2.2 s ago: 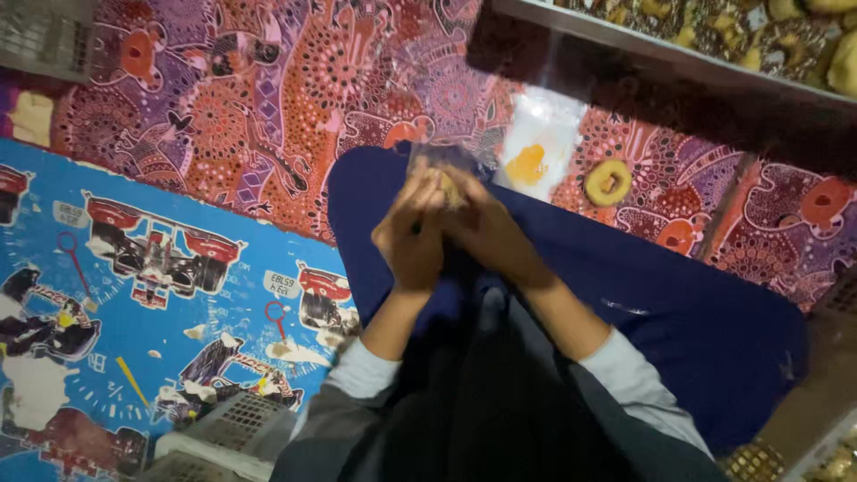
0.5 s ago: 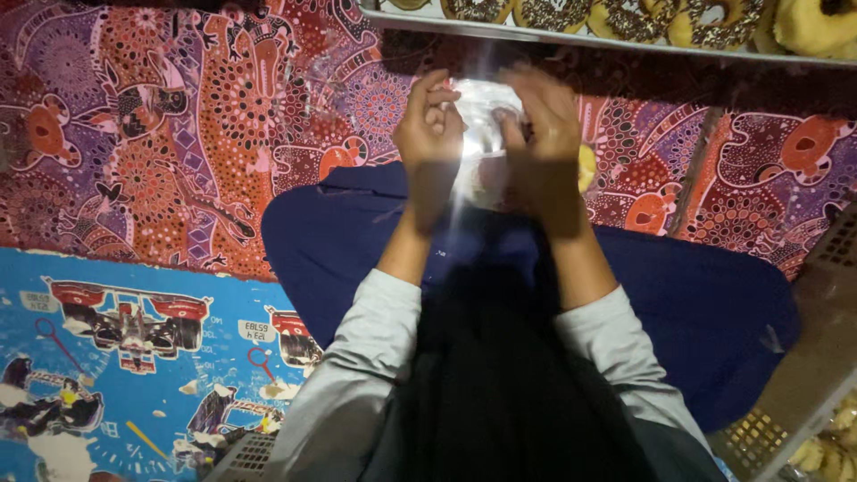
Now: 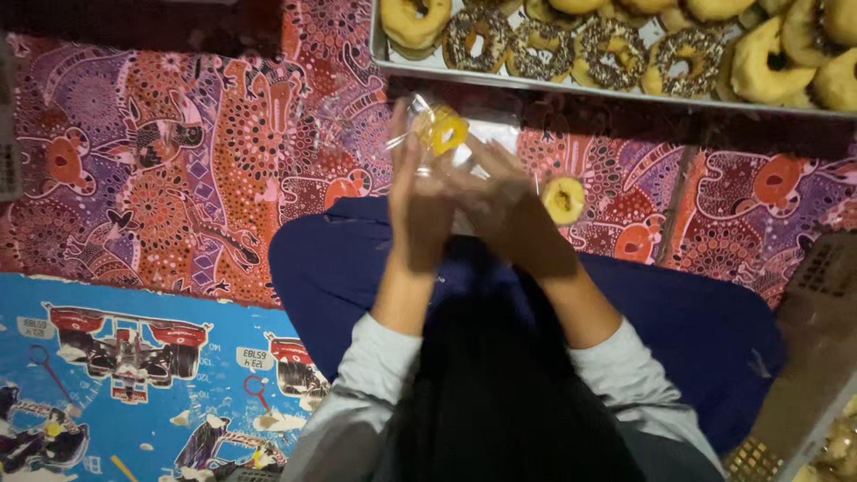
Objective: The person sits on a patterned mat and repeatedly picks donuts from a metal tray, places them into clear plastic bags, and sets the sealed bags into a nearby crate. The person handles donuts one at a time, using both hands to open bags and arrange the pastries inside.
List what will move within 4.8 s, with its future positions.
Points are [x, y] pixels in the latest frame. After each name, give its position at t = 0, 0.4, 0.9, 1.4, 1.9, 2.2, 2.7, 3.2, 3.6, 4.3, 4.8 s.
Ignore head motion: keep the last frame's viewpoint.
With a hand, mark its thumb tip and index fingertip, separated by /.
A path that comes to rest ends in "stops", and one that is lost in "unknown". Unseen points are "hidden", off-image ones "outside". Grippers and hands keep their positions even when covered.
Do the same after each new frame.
sprinkled donut: hidden hidden [396, 117] [386, 204] [411, 211] [420, 214] [352, 288] [388, 283] [415, 279] [346, 303] [346, 309]
clear plastic bag with yellow logo: [435, 134] [366, 88] [382, 106] [388, 189] [414, 204] [424, 209] [356, 273] [391, 273] [417, 273] [347, 292] [345, 276]
left hand: [424, 147]/[410, 116] [323, 74]/[338, 65] [344, 91]/[377, 54] [424, 236]/[414, 214] [403, 257]/[355, 211] [420, 222]/[416, 204] [331, 262]/[336, 251] [356, 252]/[339, 240] [386, 246]/[387, 251] [319, 263]/[327, 259] [340, 265]/[339, 251]

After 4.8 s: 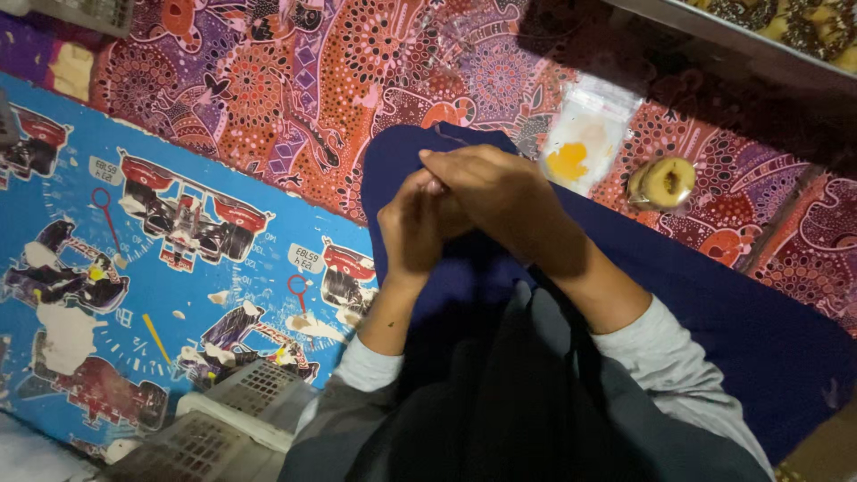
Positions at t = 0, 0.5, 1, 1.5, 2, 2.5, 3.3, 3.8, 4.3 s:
sprinkled donut: [453, 214] [461, 185] [470, 154] [446, 143] [674, 159] [726, 196] stops
clear plastic bag with yellow logo: [449, 187] [458, 164] [467, 139] [446, 143] [674, 159] [726, 196] stops
sprinkled donut: hidden hidden hidden hidden hidden hidden hidden outside [531, 51]
clear plastic bag with yellow logo: hidden hidden hidden [585, 125] [585, 125] [586, 127] [530, 77] [474, 27] [507, 34]
left hand: [434, 184]/[436, 170] [445, 171]/[448, 161] [441, 177]/[435, 158] [406, 171]/[407, 174] [595, 143]/[605, 122] [593, 137]/[596, 132] [531, 44]/[524, 23] outside [457, 10]/outside
right hand: [450, 187]/[431, 155] [480, 190]/[468, 164] [476, 211]/[481, 155] [493, 148]/[490, 148] [691, 152]/[680, 146] [631, 123]/[638, 114] [576, 96]/[573, 87] outside [534, 101]/[575, 31]

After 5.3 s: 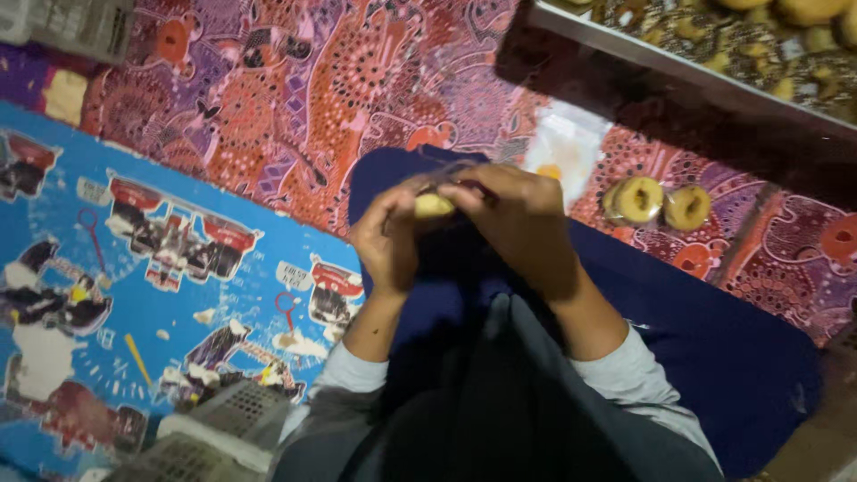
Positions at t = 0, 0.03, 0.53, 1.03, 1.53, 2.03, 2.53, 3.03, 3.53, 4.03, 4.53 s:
sprinkled donut: [431, 205] [427, 217] [424, 225] [421, 233] [409, 195] [436, 189] [671, 198] [698, 201] stops
clear plastic bag with yellow logo: [431, 198] [427, 206] [424, 218] [421, 228] [413, 195] [436, 189] [672, 197] [698, 201] stops
clear plastic bag with yellow logo: hidden hidden hidden hidden hidden [561, 151] [561, 151] [574, 132] [537, 116] [486, 91] [485, 67]
left hand: [408, 192]/[422, 184] [400, 194]/[417, 187] [409, 204]/[413, 193] [384, 194]/[390, 185] [373, 196]/[381, 207] [419, 205]/[417, 211] [546, 143]/[549, 135] [554, 125]/[551, 85] [522, 112]/[519, 89] [442, 66]/[481, 57] [446, 62]/[489, 28]
right hand: [454, 198]/[457, 185] [446, 202]/[450, 192] [423, 170]/[409, 133] [448, 198]/[424, 192] [457, 198]/[446, 187] [479, 181]/[484, 171] [712, 182]/[734, 178] [597, 145]/[622, 118] [540, 165]/[546, 133] [709, 16]/outside [522, 143]/[557, 85]

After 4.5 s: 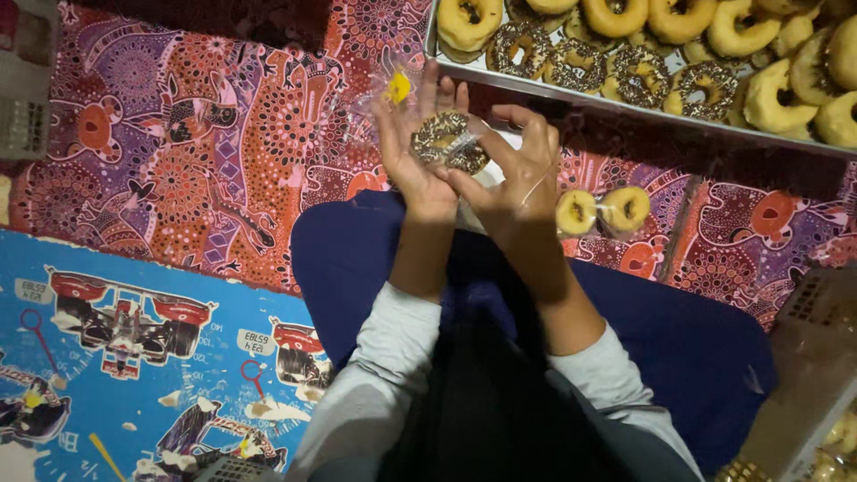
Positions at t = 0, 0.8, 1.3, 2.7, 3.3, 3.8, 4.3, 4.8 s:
sprinkled donut: [449, 143] [430, 136] [466, 174] hidden [403, 269] [368, 216] [544, 195] [638, 212]
clear plastic bag with yellow logo: [408, 107] [389, 93] [416, 132] hidden [407, 247] [366, 215] [544, 195] [638, 212]
left hand: [369, 109]/[406, 70] [432, 139]/[460, 116] [372, 105]/[388, 86] [359, 249]/[362, 236] [341, 247]/[350, 230] [323, 234]/[329, 242] [502, 199]/[499, 196] [511, 164]/[513, 162]
right hand: [453, 178]/[474, 122] [442, 164]/[459, 116] [468, 189]/[483, 143] [372, 264]/[348, 242] [407, 244]/[387, 236] [400, 209]/[404, 208] [551, 198]/[554, 182] [593, 159]/[630, 134]

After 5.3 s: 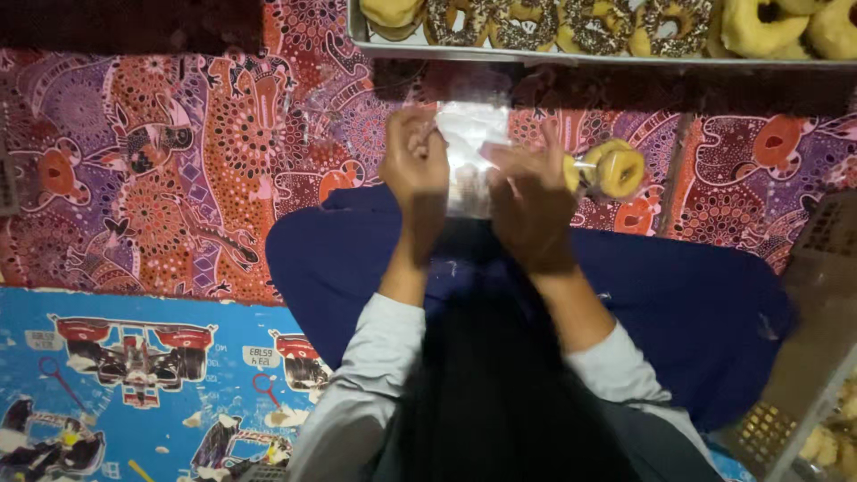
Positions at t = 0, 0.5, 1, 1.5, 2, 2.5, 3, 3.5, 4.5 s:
sprinkled donut: hidden hidden outside [383, 93] [403, 186] [342, 282] [344, 270] [346, 259] [467, 216]
clear plastic bag with yellow logo: [469, 147] [377, 120] [327, 74] [367, 80] [375, 178] [342, 279] [341, 260] [339, 243] [467, 215]
left hand: [441, 129]/[429, 109] [336, 89]/[324, 85] [275, 68]/[295, 64] [379, 127]/[345, 88] [420, 235]/[393, 206] [319, 277]/[319, 262] [312, 264]/[322, 251] [301, 286]/[281, 271] [440, 237]/[435, 238]
right hand: [474, 159]/[482, 126] [431, 68]/[438, 79] [411, 10]/outside [381, 133]/[393, 58] [402, 206]/[392, 146] [347, 284]/[351, 267] [325, 291]/[295, 271] [376, 278]/[367, 241] [472, 212]/[481, 188]

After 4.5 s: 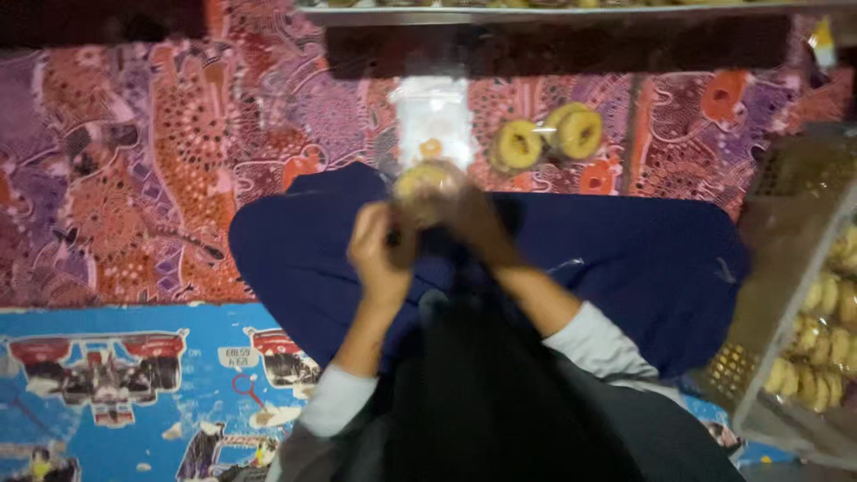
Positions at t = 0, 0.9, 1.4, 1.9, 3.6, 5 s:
bagged donut: hidden hidden hidden hidden [641, 128] [634, 162]
bagged donut: [518, 143] [518, 143] [518, 143] [518, 143] [806, 308] hidden
sprinkled donut: hidden hidden hidden hidden [760, 114] [668, 164]
clear plastic bag with yellow logo: hidden hidden hidden hidden [760, 114] [668, 164]
sprinkled donut: [562, 127] [562, 127] [562, 127] [562, 127] [810, 326] hidden
clear plastic bag with yellow logo: hidden hidden hidden [559, 106] [819, 328] hidden
sprinkled donut: [580, 133] [611, 133] [826, 261] hidden hidden hidden
clear plastic bag with yellow logo: [580, 133] [611, 133] [826, 261] hidden hidden hidden
sprinkled donut: [426, 190] [605, 133] [843, 262] hidden hidden hidden
clear plastic bag with yellow logo: [426, 190] [605, 133] [843, 262] hidden hidden hidden
left hand: [398, 213]/[393, 215] [617, 141]/[601, 97] [542, 134]/[545, 112] [480, 124]/[461, 116] [757, 306]/[761, 266] [585, 119]/[622, 136]
right hand: [433, 188]/[439, 163] [669, 120]/[674, 111] outside/[844, 254] [815, 174]/[811, 166] [791, 295]/[820, 292] [686, 181]/[682, 164]

